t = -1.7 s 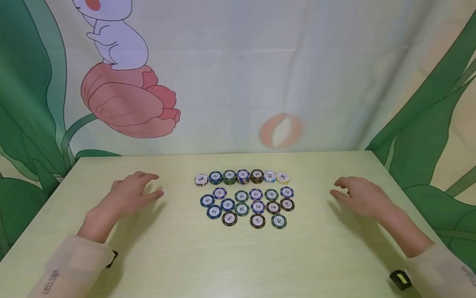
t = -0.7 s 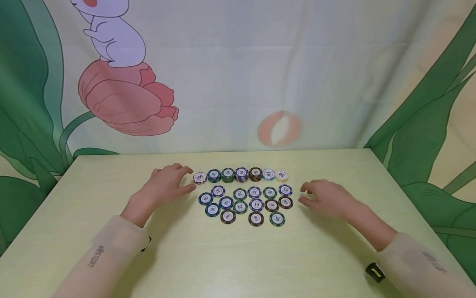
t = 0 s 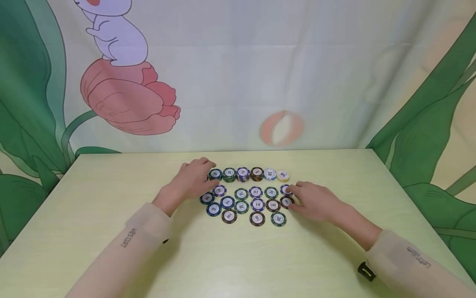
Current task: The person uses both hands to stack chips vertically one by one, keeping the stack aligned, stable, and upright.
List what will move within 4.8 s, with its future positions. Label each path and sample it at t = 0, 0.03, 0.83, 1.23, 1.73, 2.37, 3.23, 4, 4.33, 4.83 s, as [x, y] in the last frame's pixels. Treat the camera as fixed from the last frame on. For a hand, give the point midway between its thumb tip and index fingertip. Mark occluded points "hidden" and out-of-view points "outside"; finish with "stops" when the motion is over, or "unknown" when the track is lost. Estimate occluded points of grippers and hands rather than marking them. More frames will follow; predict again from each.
brown poker chip: [286, 202] [286, 202] [287, 202] [287, 202] [287, 202] [288, 204] [288, 197] [270, 182] [265, 176] [261, 173]
left hand: [214, 171] [215, 170] [237, 169] [239, 169] [240, 170] [247, 171] stops
right hand: [277, 194] [277, 194] [276, 198] [276, 198] [276, 199] [278, 200] [280, 193] [264, 181] [258, 176] [256, 174]

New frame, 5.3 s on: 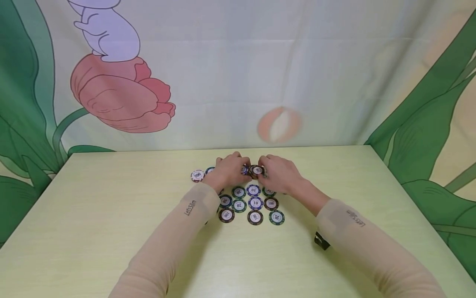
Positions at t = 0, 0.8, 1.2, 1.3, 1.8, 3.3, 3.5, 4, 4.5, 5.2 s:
brown poker chip: [271, 204] [271, 204] [271, 204] [271, 204] [271, 204] [279, 200] [279, 200] [279, 201] [279, 197] [269, 182]
right hand: [252, 169] [252, 169] [251, 169] [251, 169] [258, 180] [270, 196] [271, 196] [273, 198] [271, 193] [262, 180]

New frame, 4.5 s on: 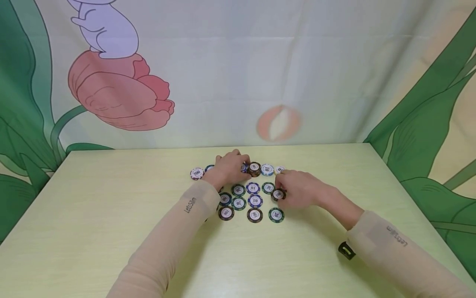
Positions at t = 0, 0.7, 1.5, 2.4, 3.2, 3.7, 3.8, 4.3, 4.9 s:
brown poker chip: [278, 195] [268, 180] [259, 170] [257, 168] stops
right hand: [271, 191] [261, 178] [253, 170] [252, 169] [251, 168] [250, 167] [250, 167] [256, 175] [252, 197]

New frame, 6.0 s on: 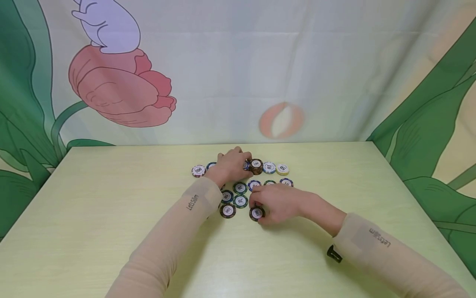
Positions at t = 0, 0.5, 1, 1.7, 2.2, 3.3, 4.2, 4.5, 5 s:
brown poker chip: [257, 214] [259, 204] [265, 185] [262, 168] [259, 166] [257, 164] stops
right hand: [250, 208] [251, 200] [256, 183] [254, 167] [252, 166] [252, 166] [253, 167] [252, 184] [239, 209]

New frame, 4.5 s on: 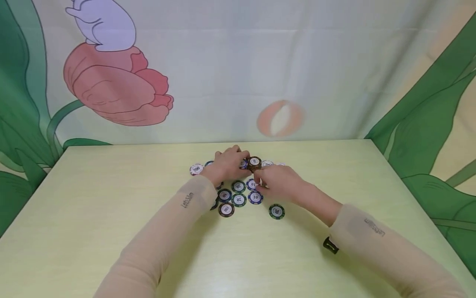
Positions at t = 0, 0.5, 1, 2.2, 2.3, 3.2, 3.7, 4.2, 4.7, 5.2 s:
brown poker chip: [226, 209] [226, 209] [232, 212] [251, 214] [251, 213] [255, 202] [260, 182] [260, 169] [259, 164] [257, 162]
right hand: [250, 183] [238, 208] [239, 210] [248, 210] [248, 210] [249, 200] [253, 181] [253, 169] [252, 165] [251, 161]

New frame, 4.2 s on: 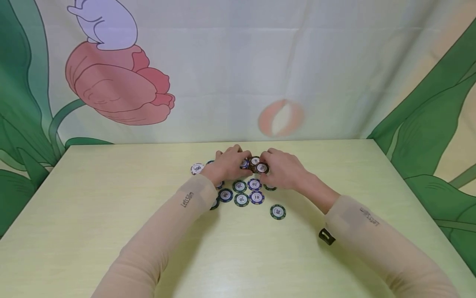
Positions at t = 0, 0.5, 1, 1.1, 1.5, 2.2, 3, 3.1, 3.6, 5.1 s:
brown poker chip: [262, 168] [260, 164] [259, 161] stops
purple poker chip: [286, 183] [286, 183] [286, 183] [286, 183] [286, 183] [286, 183] [286, 183] [286, 181] [286, 182] [277, 177]
left hand: [245, 164] [245, 164] [245, 164] [245, 164] [246, 164] [245, 164] [242, 163] [239, 163] [237, 163] [233, 163]
right hand: [255, 168] [253, 164] [253, 161] [254, 162] [251, 162] [255, 162] [273, 178] [274, 180] [275, 181] [270, 177]

